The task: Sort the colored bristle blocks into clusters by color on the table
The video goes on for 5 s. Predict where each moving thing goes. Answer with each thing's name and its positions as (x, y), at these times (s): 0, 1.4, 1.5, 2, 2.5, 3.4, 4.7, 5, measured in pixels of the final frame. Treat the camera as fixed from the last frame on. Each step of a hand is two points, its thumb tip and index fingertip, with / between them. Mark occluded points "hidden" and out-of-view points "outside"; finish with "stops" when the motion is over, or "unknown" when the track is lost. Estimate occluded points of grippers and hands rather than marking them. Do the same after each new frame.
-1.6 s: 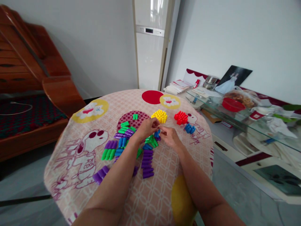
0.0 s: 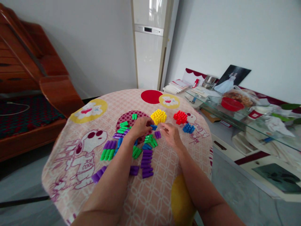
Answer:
blue bristle block: (135, 141) (135, 141) (135, 141) hidden hidden (168, 127) (193, 136) (192, 134)
left hand: (151, 129)/(154, 126) (117, 119)/(117, 116) (118, 125)/(117, 123) (127, 135)/(133, 130) (135, 131)/(141, 130) (131, 120)/(132, 118) (126, 122)/(129, 119) (127, 122)/(129, 119)
right hand: (161, 129)/(158, 125) (181, 127)/(180, 127) (168, 130)/(167, 131) (135, 147)/(133, 144) (129, 150)/(127, 143) (168, 129)/(167, 126) (195, 139)/(193, 139) (190, 137)/(192, 135)

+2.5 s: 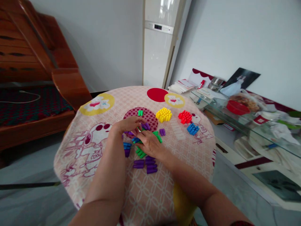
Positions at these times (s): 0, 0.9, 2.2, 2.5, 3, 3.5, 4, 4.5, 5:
blue bristle block: hidden (173, 125) (197, 137) (196, 134) (197, 134) (198, 133) hidden hidden hidden
blue bristle block: (136, 140) (136, 140) (136, 140) (136, 140) (136, 140) (136, 140) (136, 140) (144, 138) (171, 127)
left hand: (142, 127)/(147, 126) (138, 116)/(139, 114) (134, 117)/(135, 115) stops
right hand: (135, 145)/(133, 138) (174, 127)/(173, 125) (199, 140)/(197, 139) (194, 137)/(196, 135) (193, 136)/(196, 137) (193, 135)/(195, 136) (179, 132)/(178, 130) (144, 143)/(147, 141) (173, 131)/(173, 131)

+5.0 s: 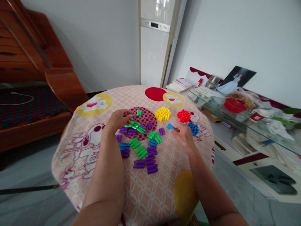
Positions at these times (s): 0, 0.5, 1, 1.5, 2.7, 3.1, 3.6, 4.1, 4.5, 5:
blue bristle block: (170, 127) (188, 126) (187, 127) hidden hidden hidden hidden hidden hidden hidden
blue bristle block: (152, 143) (152, 143) (152, 143) (150, 143) (189, 130) hidden hidden hidden hidden hidden
blue bristle block: (124, 146) (124, 146) (124, 146) (124, 146) (124, 146) (124, 146) (124, 145) (159, 129) (181, 118) (186, 120)
left hand: (132, 118)/(134, 115) (131, 118)/(134, 115) (131, 118)/(134, 115) (131, 117)/(133, 115) (122, 114)/(124, 111) (94, 92)/(98, 89) (122, 150)/(125, 146) (150, 137)/(151, 135) (181, 121)/(180, 120) (186, 121)/(184, 121)
right hand: (172, 130)/(172, 130) (187, 131)/(189, 132) (187, 126)/(189, 126) (151, 146)/(153, 144) (187, 135)/(188, 133) (176, 146)/(175, 148) (175, 145)/(173, 146) stops

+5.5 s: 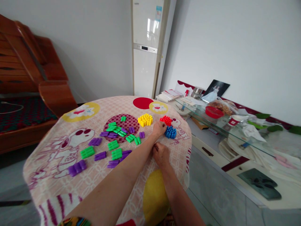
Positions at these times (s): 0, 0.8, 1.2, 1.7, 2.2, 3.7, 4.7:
small purple bristle block: (142, 135) (142, 135) (142, 135) (142, 135) hidden (150, 131) (154, 130)
long green bristle block: (87, 152) (87, 152) (87, 152) (83, 152) (92, 143) (88, 141) (88, 141)
left hand: (165, 126)/(165, 128) (148, 149)/(151, 146) (126, 153)/(131, 144) (73, 154)/(76, 148) (90, 146)/(92, 139) (136, 142)/(140, 137) (99, 151)/(99, 143)
right hand: (155, 148)/(153, 149) (155, 146)/(155, 149) (156, 145)/(156, 149) (149, 138)/(147, 133) (137, 140)/(134, 136) (149, 133)/(150, 133) (154, 133)/(155, 130)

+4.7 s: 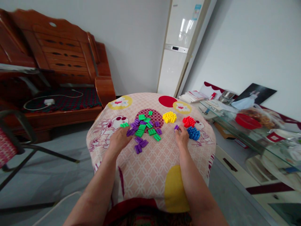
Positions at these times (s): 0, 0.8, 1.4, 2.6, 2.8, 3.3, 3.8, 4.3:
purple bristle block: (131, 132) (173, 129) (174, 129) (175, 130) (175, 130) hidden hidden hidden
purple bristle block: (157, 124) (157, 124) (157, 124) (163, 122) (164, 122) (173, 126) hidden hidden
purple bristle block: (159, 131) (159, 131) (159, 131) (159, 131) (159, 131) (159, 131) (159, 132) (168, 126)
left hand: (132, 135)/(131, 129) (172, 132)/(175, 127) (173, 132)/(177, 125) (157, 124)/(158, 123) (164, 124)/(164, 123) (171, 128)/(173, 126) (159, 133)/(160, 129) (170, 129)/(170, 128)

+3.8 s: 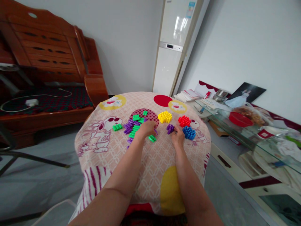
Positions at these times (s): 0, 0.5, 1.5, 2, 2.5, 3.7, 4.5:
purple bristle block: (155, 132) (164, 126) (167, 128) (167, 128) hidden hidden hidden
purple bristle block: (146, 119) (146, 119) (152, 121) (156, 122) (165, 124) hidden hidden
purple bristle block: hidden hidden hidden hidden (131, 122) hidden (164, 126)
left hand: (155, 134)/(156, 130) (166, 129)/(165, 128) (149, 123)/(151, 121) (156, 123)/(157, 122) (164, 126)/(167, 124) (132, 123)/(134, 120) (162, 130)/(164, 124)

